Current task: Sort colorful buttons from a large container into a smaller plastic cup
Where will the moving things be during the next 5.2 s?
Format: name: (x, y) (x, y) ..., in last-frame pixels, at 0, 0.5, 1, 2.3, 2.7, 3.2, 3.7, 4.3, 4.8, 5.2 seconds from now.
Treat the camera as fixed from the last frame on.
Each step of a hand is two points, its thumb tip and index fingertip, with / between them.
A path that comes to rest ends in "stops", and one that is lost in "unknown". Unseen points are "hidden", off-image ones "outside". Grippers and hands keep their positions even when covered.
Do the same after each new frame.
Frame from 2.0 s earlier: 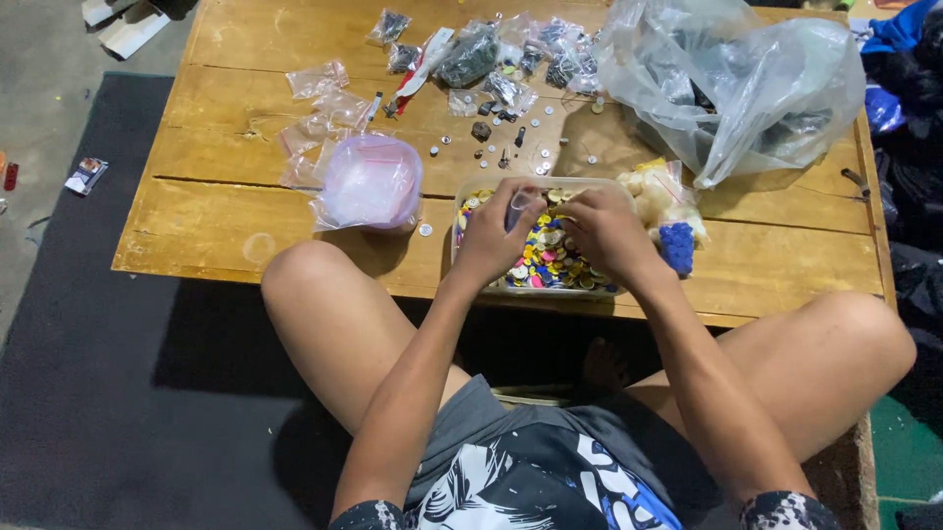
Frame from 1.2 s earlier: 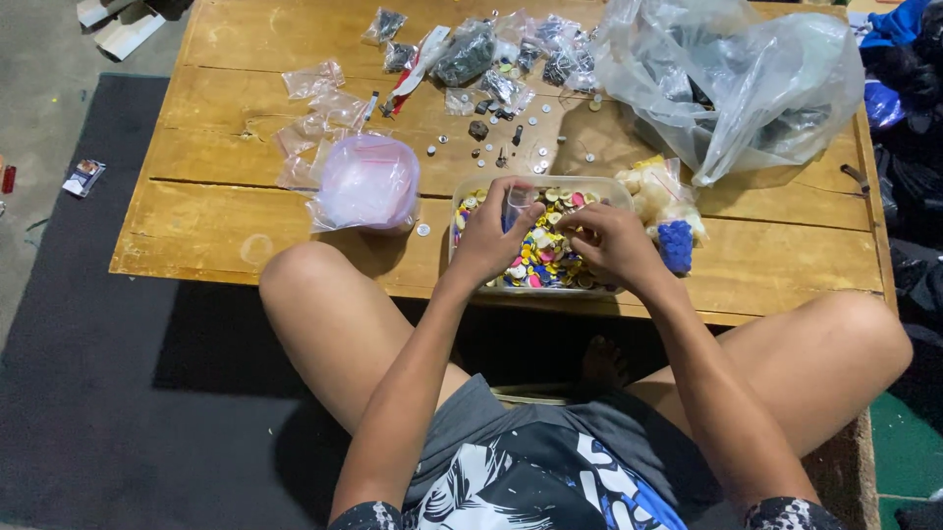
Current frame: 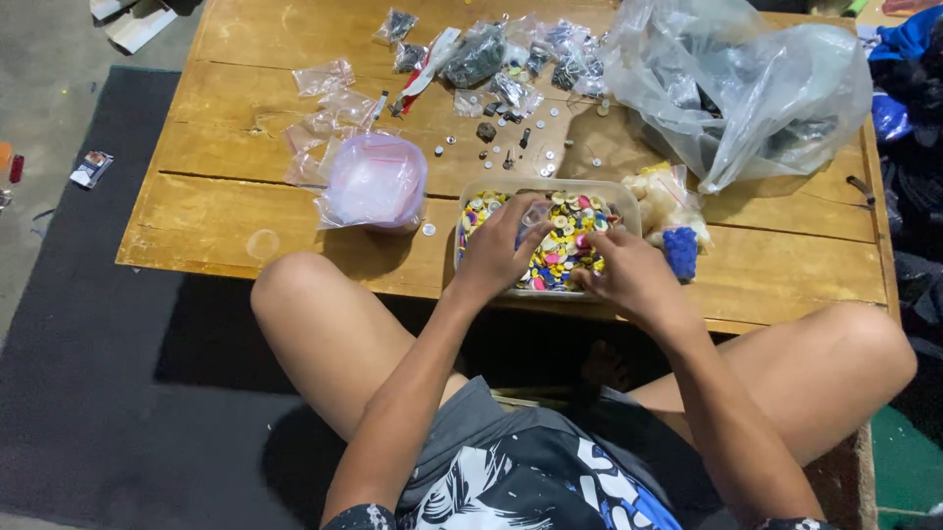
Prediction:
left hand: (551, 229)/(546, 203) (551, 223)/(540, 199) (561, 231)/(551, 201) (556, 227)/(547, 209) (545, 207)/(530, 186) (554, 219)/(535, 191) (550, 246)/(552, 214) (549, 240)/(557, 218) (558, 231)/(560, 208) (557, 225)/(548, 206)
right hand: (578, 272)/(587, 242) (567, 237)/(551, 208) (606, 230)/(574, 213) (577, 219)/(569, 208) (531, 240)/(533, 235) (565, 238)/(554, 225) (574, 224)/(568, 211) (572, 220)/(568, 214) (551, 251)/(550, 239) (580, 232)/(573, 219)

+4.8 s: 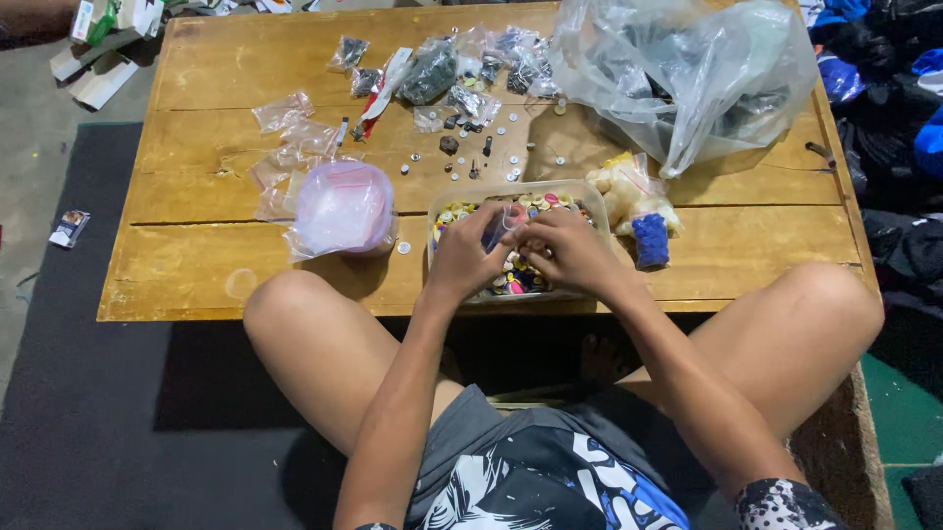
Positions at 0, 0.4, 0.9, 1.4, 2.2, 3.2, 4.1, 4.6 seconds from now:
small clear plastic bag of blue buttons: (502, 227) (498, 223) (489, 218) (491, 221) (497, 225) (505, 228) (519, 240) (515, 232)
left hand: (522, 235)/(520, 213) (519, 229)/(509, 212) (512, 221)/(501, 203) (508, 227)/(501, 203) (516, 231)/(503, 212) (510, 236)/(513, 211) (527, 257)/(524, 225) (522, 246)/(517, 226)
right hand: (522, 254)/(519, 242) (544, 233)/(535, 221) (546, 235)/(537, 226) (516, 244)/(515, 233) (536, 248)/(540, 237) (566, 228)/(558, 217) (556, 215)/(546, 201) (563, 218)/(552, 207)

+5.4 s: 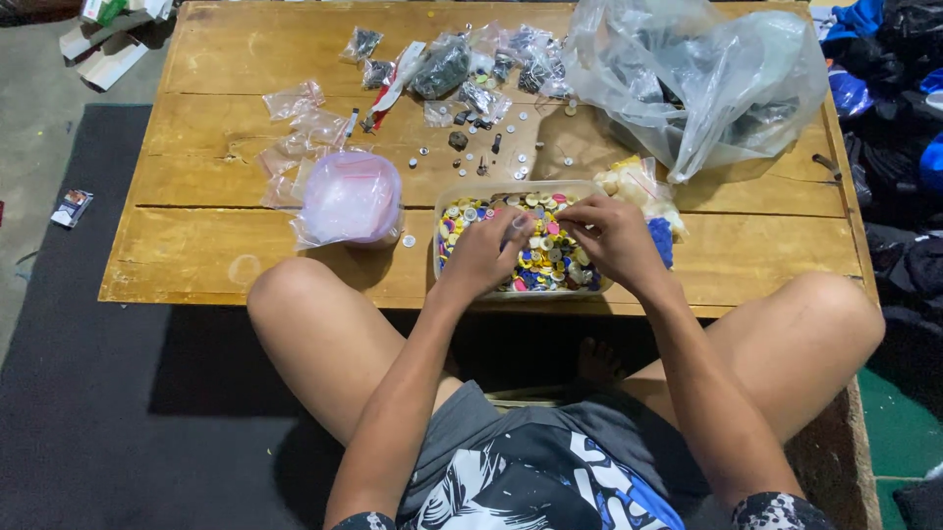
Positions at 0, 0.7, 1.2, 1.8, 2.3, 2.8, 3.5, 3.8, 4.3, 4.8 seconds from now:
small clear plastic bag of blue buttons: (517, 230) (526, 244) (509, 223) (517, 227) (517, 225) (519, 224) (532, 231) (535, 244) (523, 226) (519, 229)
left hand: (536, 234)/(529, 229) (536, 262)/(535, 231) (531, 230)/(531, 215) (532, 234)/(538, 213) (535, 235)/(534, 207) (542, 235)/(539, 205) (549, 244)/(546, 211) (547, 263)/(552, 223) (529, 233)/(535, 217) (531, 235)/(532, 224)
right hand: (565, 225)/(556, 217) (547, 233)/(535, 224) (588, 195)/(582, 190) (568, 243)/(558, 237) (579, 234)/(563, 229) (569, 237)/(559, 230) (568, 242)/(560, 223) (557, 242)/(556, 221) (558, 245)/(548, 232) (570, 247)/(581, 234)

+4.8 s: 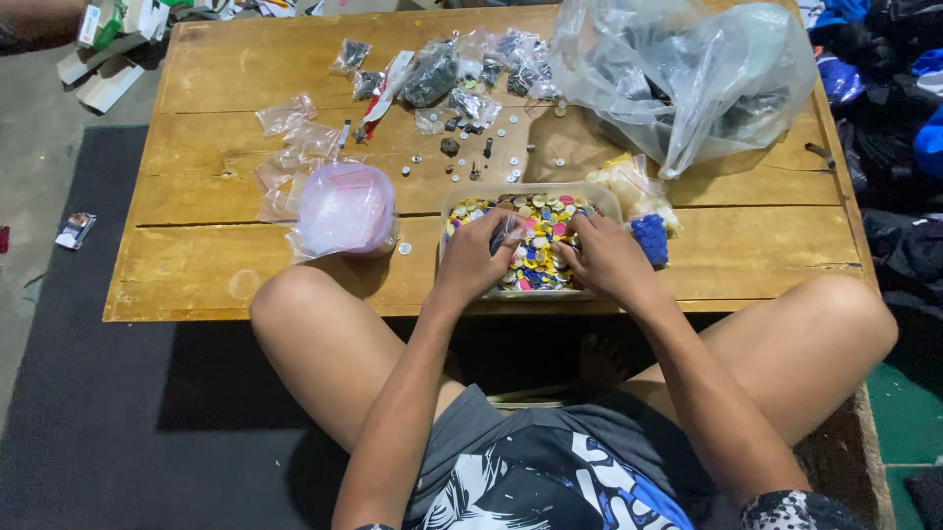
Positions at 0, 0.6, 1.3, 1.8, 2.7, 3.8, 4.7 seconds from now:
small clear plastic bag of blue buttons: (507, 233) (516, 236) (523, 236) (519, 234) (524, 239) (531, 250) (498, 223)
left hand: (520, 238)/(519, 227) (529, 247)/(526, 233) (538, 245)/(538, 227) (533, 244)/(532, 229) (542, 254)/(534, 232) (555, 268)/(543, 231) (525, 222)/(506, 218)
right hand: (560, 248)/(571, 234) (573, 245)/(570, 239) (554, 247)/(556, 236) (554, 238)/(555, 231) (569, 213)/(558, 223) (554, 240)/(549, 229) (545, 256)/(541, 245)

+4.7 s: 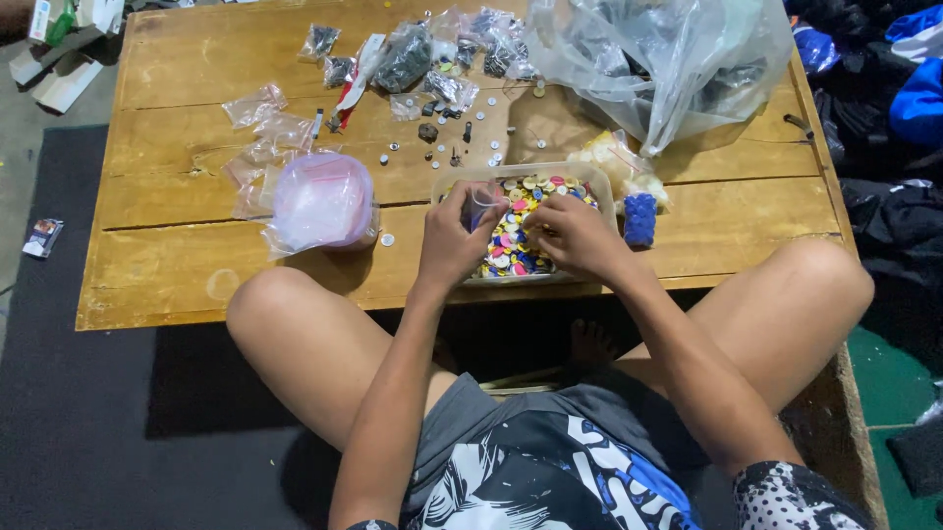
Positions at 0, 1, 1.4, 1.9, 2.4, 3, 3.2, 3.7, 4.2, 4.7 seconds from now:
small clear plastic bag of blue buttons: (482, 208) (504, 224) (509, 232) (516, 225) (521, 224) (515, 215) (493, 200) stops
left hand: (509, 205)/(490, 202) (524, 234)/(512, 208) (520, 252)/(515, 217) (520, 246)/(521, 205) (526, 245)/(533, 205) (514, 221)/(522, 196) (512, 212)/(503, 183) (511, 203)/(498, 188) stops
right hand: (531, 240)/(527, 229) (536, 211)/(530, 207) (526, 220)/(520, 216) (543, 218)/(541, 214) (547, 211)/(540, 207) (564, 195)/(562, 156) (562, 201)/(553, 178) (524, 239)/(520, 225) (526, 235)/(526, 226) (529, 233)/(530, 223)

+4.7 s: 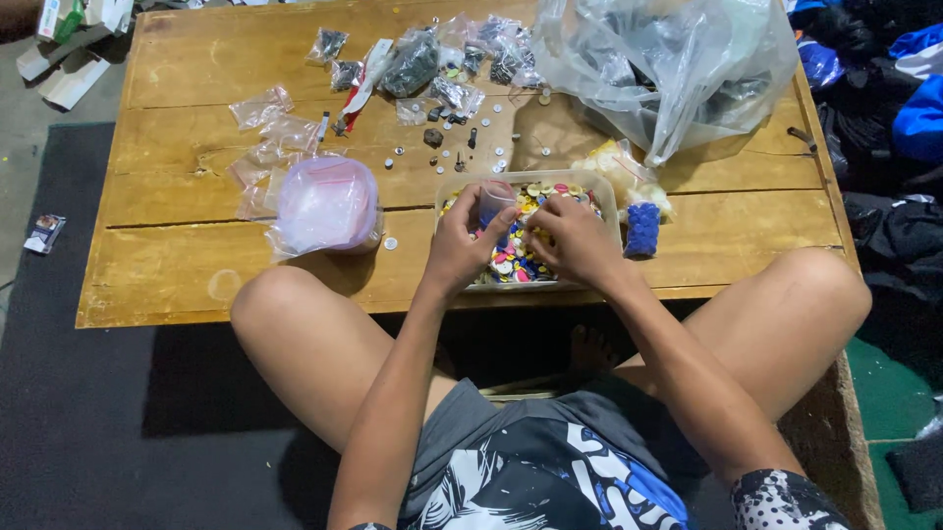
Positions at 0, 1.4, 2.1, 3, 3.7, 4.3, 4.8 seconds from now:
small clear plastic bag of blue buttons: (495, 205) (512, 222) (520, 234) (512, 219) (496, 201) (492, 211) (484, 207)
left hand: (517, 210)/(507, 195) (526, 228)/(517, 212) (528, 251)/(528, 217) (519, 236)/(519, 216) (521, 202)/(513, 195) (518, 207)/(510, 200) (498, 195)/(507, 196)
right hand: (532, 240)/(533, 230) (553, 209)/(548, 196) (540, 226)/(534, 223) (545, 216)/(539, 187) (539, 250)/(535, 239) (551, 233)/(538, 226) (561, 231)/(544, 222)

